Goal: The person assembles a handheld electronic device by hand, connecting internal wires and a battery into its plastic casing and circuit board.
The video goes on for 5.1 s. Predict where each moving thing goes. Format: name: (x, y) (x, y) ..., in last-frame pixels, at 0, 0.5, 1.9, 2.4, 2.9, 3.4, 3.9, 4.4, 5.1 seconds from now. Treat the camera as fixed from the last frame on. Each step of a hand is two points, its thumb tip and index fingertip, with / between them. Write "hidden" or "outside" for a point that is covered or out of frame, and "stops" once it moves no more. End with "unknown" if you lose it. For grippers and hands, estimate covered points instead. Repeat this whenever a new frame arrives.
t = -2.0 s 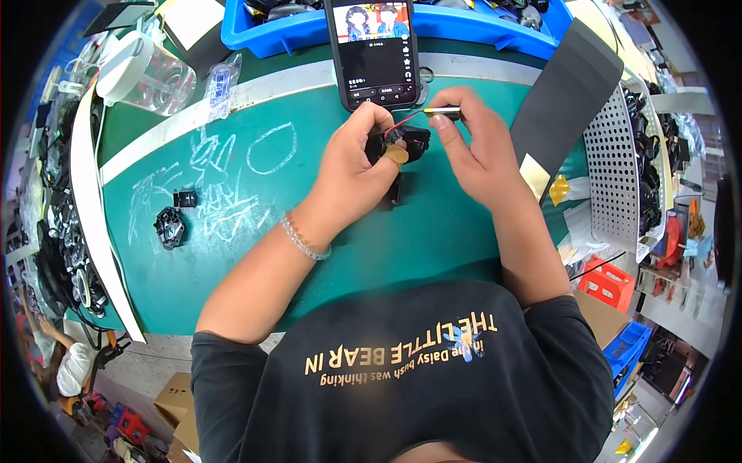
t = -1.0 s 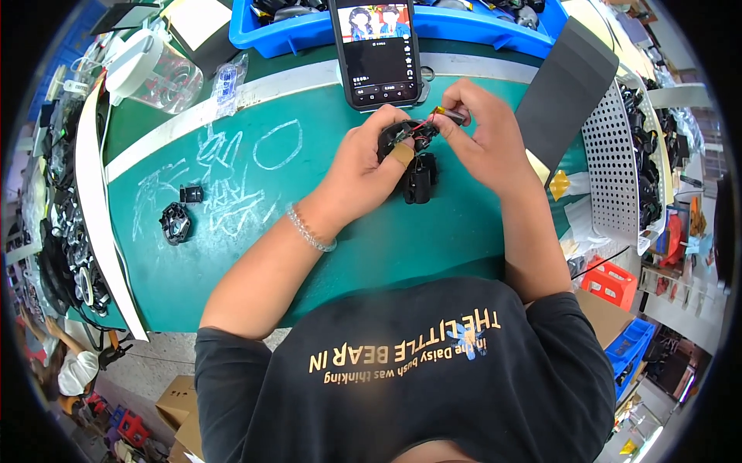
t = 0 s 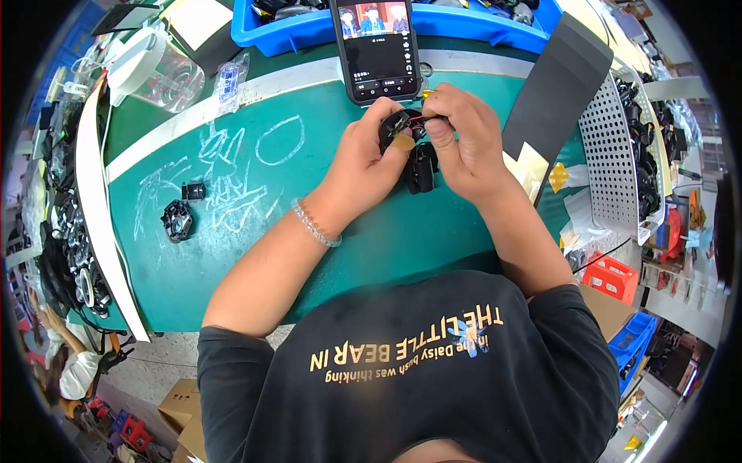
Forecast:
black plastic device casing with circuit board: (402, 130) (405, 133) (390, 117) (391, 117) (393, 118) (396, 118) (394, 118) (388, 116) (396, 126)
small battery with yellow tape and wires: (431, 97) (439, 96) (445, 96) (438, 100) (437, 112) (449, 101) (452, 98) (451, 115) (450, 89)
left hand: (409, 137)/(405, 125) (409, 137)/(407, 124) (397, 119)/(400, 105) (402, 118)/(402, 106) (401, 119)/(402, 110) (398, 126)/(399, 111) (402, 121)/(400, 110) (397, 118)/(396, 108) (398, 131)/(397, 117)
right hand: (421, 120)/(423, 111) (425, 101)/(425, 80) (444, 98)/(433, 85) (434, 99)/(423, 84) (432, 118)/(441, 111) (440, 109)/(459, 108) (436, 106)/(436, 90) (432, 126)/(437, 120) (447, 95)/(442, 79)

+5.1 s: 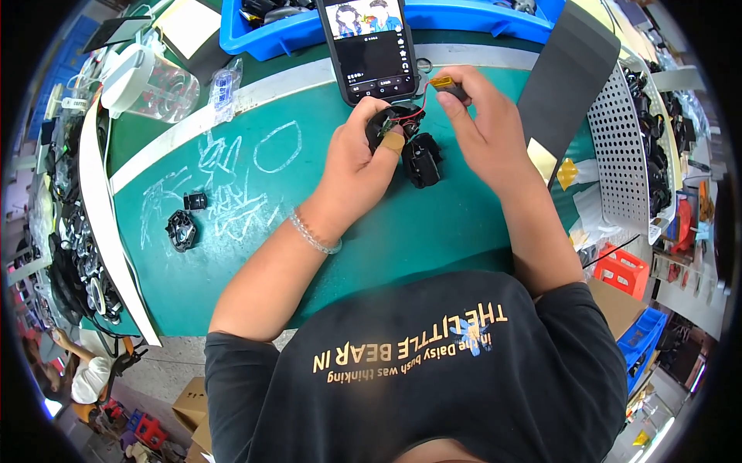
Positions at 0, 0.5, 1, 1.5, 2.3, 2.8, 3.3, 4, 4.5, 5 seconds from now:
black plastic device casing with circuit board: (394, 127) (408, 138) (403, 135) (391, 121) (389, 121) (403, 133) (400, 130) (395, 120) (382, 115) (386, 116)
small battery with yellow tape and wires: (449, 87) (444, 86) (455, 105) (432, 110) (433, 98) (437, 106) (430, 100) (422, 98) (409, 112) (412, 110)
left hand: (397, 132)/(395, 118) (400, 142)/(398, 124) (395, 139)/(394, 122) (392, 127)/(388, 108) (391, 126)/(390, 104) (400, 140)/(397, 121) (402, 136)/(399, 122) (399, 123)/(399, 105) stops
right hand: (445, 93)/(440, 76) (443, 94)/(425, 79) (416, 111)/(434, 87) (409, 116)/(428, 88) (427, 100)/(417, 85) (419, 101)/(424, 99) (412, 106)/(430, 81) (413, 99)/(412, 87) (400, 119)/(414, 109) (403, 116)/(416, 107)

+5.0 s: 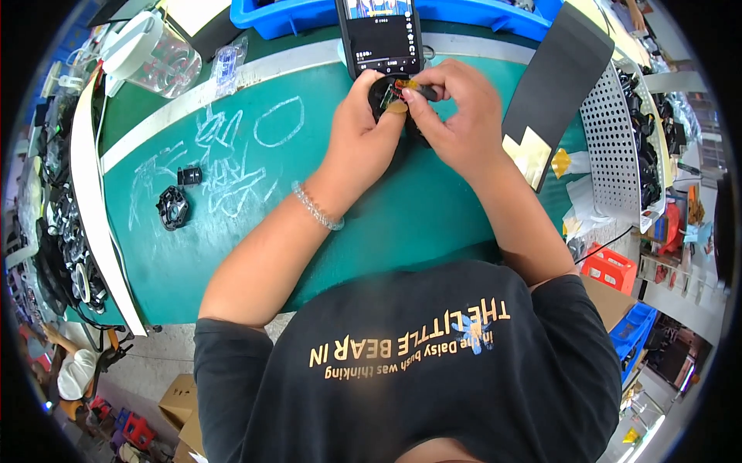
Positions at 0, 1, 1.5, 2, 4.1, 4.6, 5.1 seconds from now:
small battery with yellow tape and wires: (419, 89) (410, 83) (405, 81) (392, 78) (405, 87) (403, 76) (409, 78)
left hand: (403, 102)/(400, 87) (401, 100)/(407, 94) (395, 103)/(406, 98) (381, 98)/(394, 93) (400, 103)/(404, 88) (391, 95)/(397, 77) (399, 99)/(412, 92)

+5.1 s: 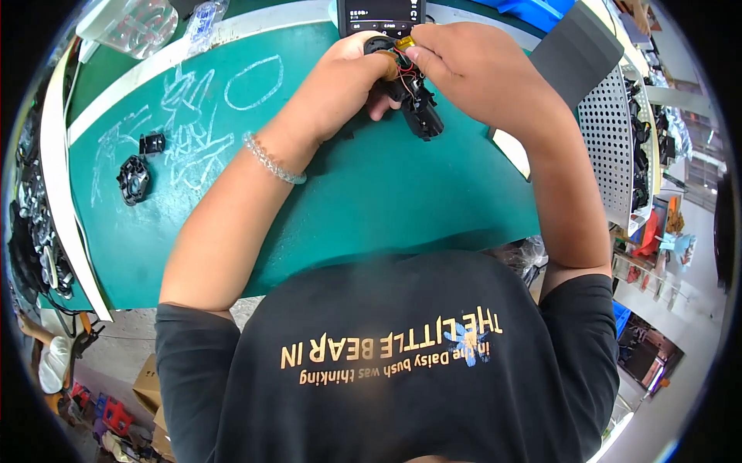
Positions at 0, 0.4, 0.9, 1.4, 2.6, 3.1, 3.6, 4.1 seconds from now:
black plastic device casing with circuit board: (394, 64) (393, 64) (401, 80) (402, 75) (399, 74) (403, 80) (396, 70) (397, 72)
small battery with yellow tape and wires: (407, 44) (405, 45) (416, 67) (424, 69) (416, 61) (421, 70) (416, 59) (416, 62)
left hand: (392, 65)/(407, 59) (391, 66)/(411, 64) (400, 87)/(410, 80) (408, 79)/(414, 67) (405, 80)/(411, 67) (410, 86)/(414, 73) (404, 74)/(408, 59) (402, 79)/(412, 64)
right hand: (417, 50)/(433, 53) (419, 50)/(434, 58) (423, 79)/(436, 81) (423, 78)/(432, 66) (427, 61)/(416, 67) (416, 69)/(412, 74) (417, 74)/(434, 58) (420, 73)/(431, 66)

